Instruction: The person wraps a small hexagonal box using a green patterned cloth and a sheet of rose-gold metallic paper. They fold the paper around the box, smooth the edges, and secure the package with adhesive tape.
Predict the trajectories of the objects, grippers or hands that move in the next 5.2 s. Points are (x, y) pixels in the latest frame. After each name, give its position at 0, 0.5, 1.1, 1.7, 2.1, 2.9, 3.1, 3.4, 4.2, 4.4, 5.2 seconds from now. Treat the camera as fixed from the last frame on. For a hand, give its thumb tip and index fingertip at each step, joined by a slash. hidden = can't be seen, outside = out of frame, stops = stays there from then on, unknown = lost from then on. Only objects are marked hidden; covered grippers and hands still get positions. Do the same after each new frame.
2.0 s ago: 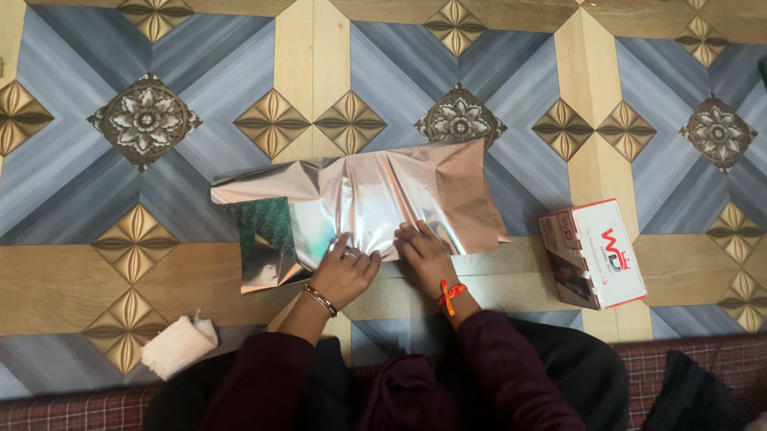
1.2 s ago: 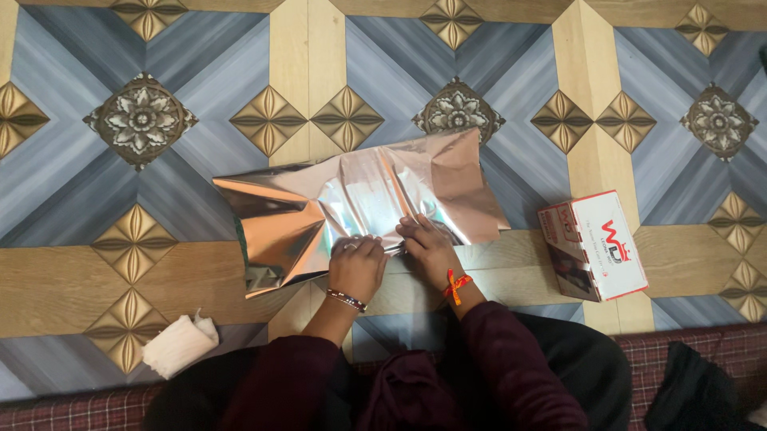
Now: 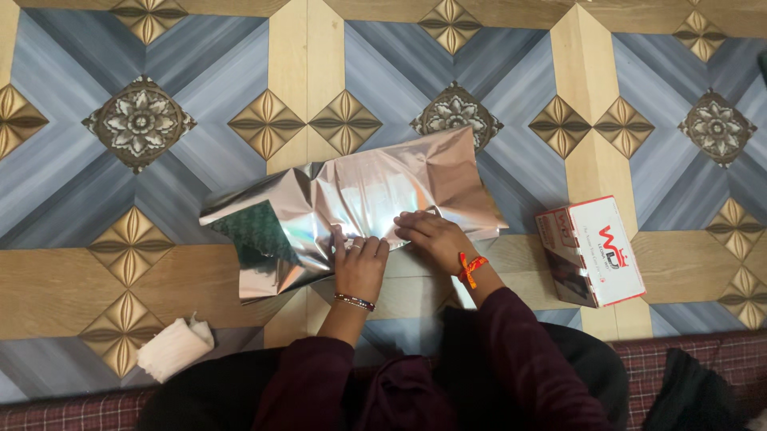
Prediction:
white and red cardboard box: (591, 251) (591, 251) (563, 230) (560, 229) (559, 228) (560, 227) (559, 227) (557, 226) stops
piece of clear tape: hidden hidden hidden hidden hidden hidden hidden hidden (561, 236) (464, 245) (457, 240)
right hand: (412, 244)/(398, 232) (490, 243)/(482, 232) (599, 249)/(606, 236) (553, 240)/(545, 227) (541, 249)/(556, 235) (540, 239)/(550, 234) (541, 239)/(549, 237) (543, 238)/(549, 237) (550, 233)/(555, 231) (465, 247)/(470, 243) (446, 256)/(452, 252)

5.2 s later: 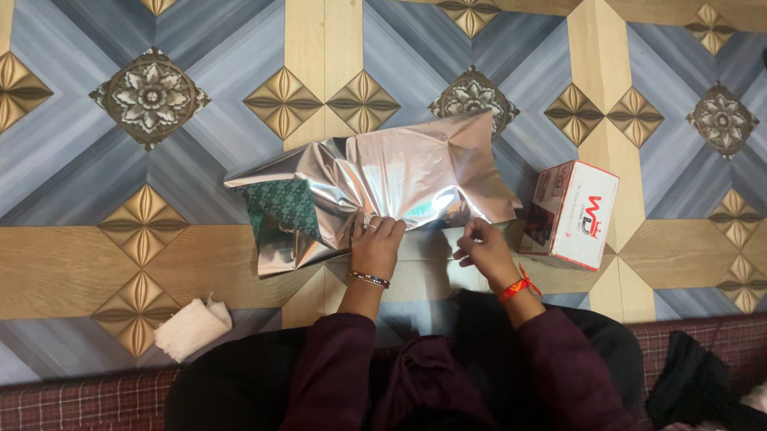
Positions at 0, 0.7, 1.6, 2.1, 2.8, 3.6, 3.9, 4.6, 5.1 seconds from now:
piece of clear tape: (470, 224) (442, 218) (425, 222) (409, 239) (398, 236) hidden hidden hidden hidden
left hand: (398, 231)/(399, 227) (399, 231)/(401, 227) (399, 236)/(408, 224) (393, 231)/(394, 225) (394, 237)/(394, 218) (373, 243)/(388, 231) (378, 249)/(385, 246) (390, 263)/(386, 252) (379, 243)/(378, 240)
right hand: (459, 240)/(465, 236) (449, 223)/(446, 219) (426, 216)/(432, 214) (420, 240)/(415, 241) (402, 253)/(395, 235) (397, 258)/(396, 230) (395, 257)/(393, 231) stops

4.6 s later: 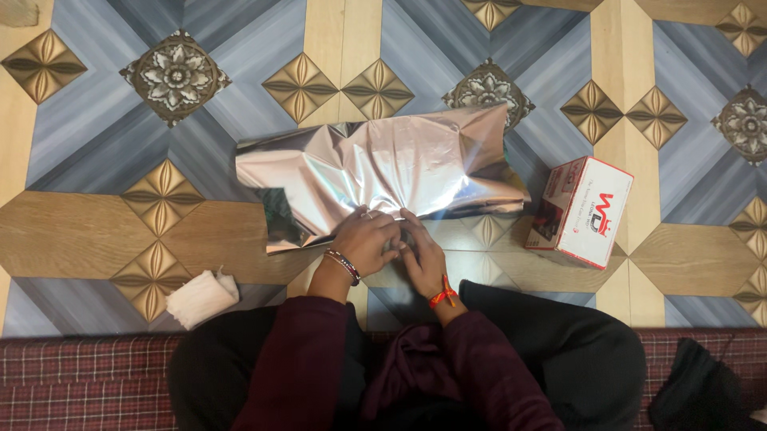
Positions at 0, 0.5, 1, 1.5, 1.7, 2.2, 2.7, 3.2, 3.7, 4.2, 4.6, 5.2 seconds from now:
left hand: (395, 254)/(392, 242) (386, 233)/(384, 230) (392, 220)/(397, 214) (385, 212)/(395, 204) (384, 211)/(394, 204) (386, 211)/(395, 206) (385, 227)/(400, 220) (385, 225)/(394, 221) (389, 223)/(395, 219) (391, 231)/(398, 225) (389, 230)/(393, 223) (390, 237)/(385, 223)
right hand: (403, 245)/(400, 223) (403, 248)/(399, 227) (400, 249)/(402, 242) (403, 252)/(404, 247) (402, 253)/(404, 249) (403, 257)/(404, 245) (409, 244)/(410, 223) (398, 247)/(398, 240) (395, 247)/(395, 245) (393, 249)/(395, 246) (394, 249)/(395, 248) (395, 247)/(394, 242)

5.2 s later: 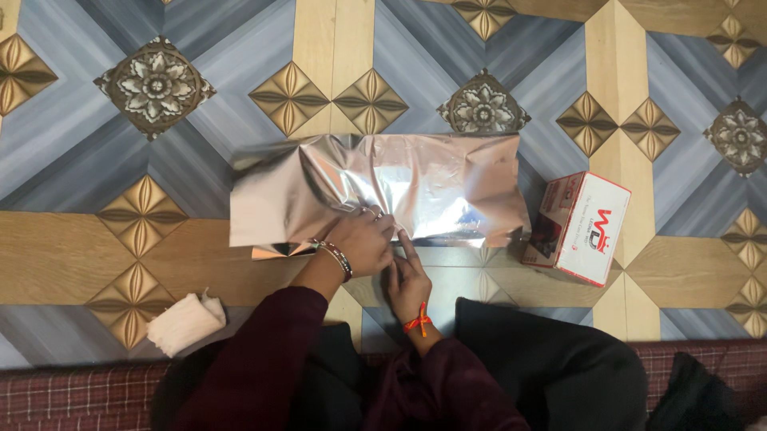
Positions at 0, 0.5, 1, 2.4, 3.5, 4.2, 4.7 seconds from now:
rose-gold metallic paper package: (383, 194) (381, 193) (384, 191) (366, 187) (391, 204) (388, 201) (388, 198)
left hand: (388, 252)/(382, 237) (389, 250)/(389, 225) (386, 249)/(391, 223) (374, 229)/(378, 212) (399, 235)/(392, 206) (395, 263)/(384, 188) (367, 230)/(373, 179)
right hand: (392, 262)/(391, 257) (392, 261)/(394, 256) (391, 253)/(394, 257) (380, 242)/(397, 261) (423, 235)/(404, 227) (414, 228)/(402, 234) (432, 237)/(484, 212)

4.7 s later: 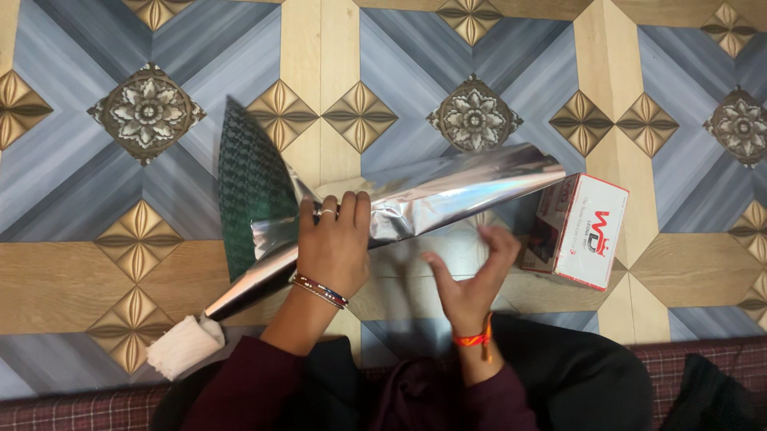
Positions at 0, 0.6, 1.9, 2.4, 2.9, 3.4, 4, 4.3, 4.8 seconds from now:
rose-gold metallic paper package: (378, 213) (405, 228) (383, 195) (388, 191) (371, 219) (355, 213) stops
white and red cardboard box: (576, 231) (576, 231) (576, 231) (575, 226) (564, 225) stops
left hand: (360, 246)/(362, 195) (373, 249)/(396, 202) (389, 274)/(398, 219) (383, 276)/(390, 221) (392, 272)/(377, 231) (500, 237)/(499, 228) (529, 218)/(529, 205) (531, 218)/(532, 214) (534, 222)/(533, 207)
right hand: (424, 250)/(475, 222) (456, 260)/(447, 206) (479, 239)/(487, 216) (570, 231)/(609, 209) (565, 226)/(596, 195) (564, 218)/(579, 195) (557, 224)/(568, 198) (560, 225)/(568, 199) (559, 232)/(570, 198)

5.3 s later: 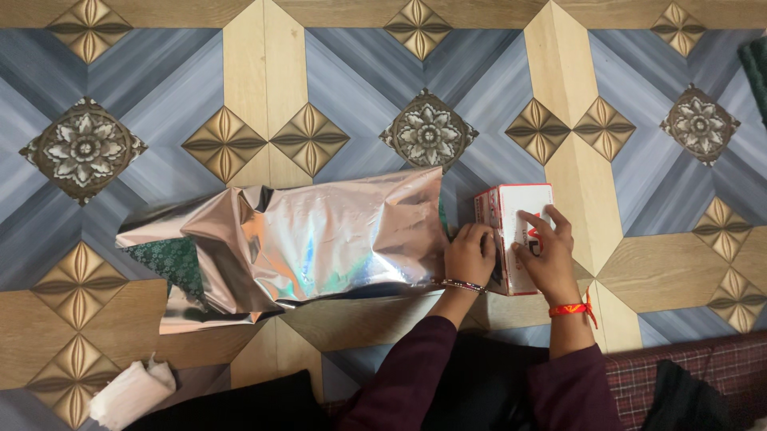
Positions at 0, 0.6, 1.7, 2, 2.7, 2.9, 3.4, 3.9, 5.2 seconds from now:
rose-gold metallic paper package: (298, 244) (298, 244) (298, 244) (298, 244) (298, 244) (298, 244) (298, 244) (298, 244) (291, 231)
piece of clear tape: hidden hidden (493, 218) (495, 217) (496, 206) (482, 223) (392, 298) (378, 313) (340, 285)
left hand: (489, 235)/(489, 232) (489, 238)/(486, 232) (483, 210)/(487, 206) (493, 215)/(488, 209) (496, 208)/(497, 210) (478, 230)/(478, 228) (390, 315)/(388, 304) (380, 327)/(377, 319) (348, 294)/(343, 288)
right hand: (515, 248)/(522, 213) (515, 249)/(524, 214) (508, 251)/(523, 211) (509, 252)/(524, 210) (512, 253)/(532, 209) (518, 246)/(537, 206) (431, 269)/(401, 284) (394, 279)/(375, 301) (334, 277)/(332, 272)

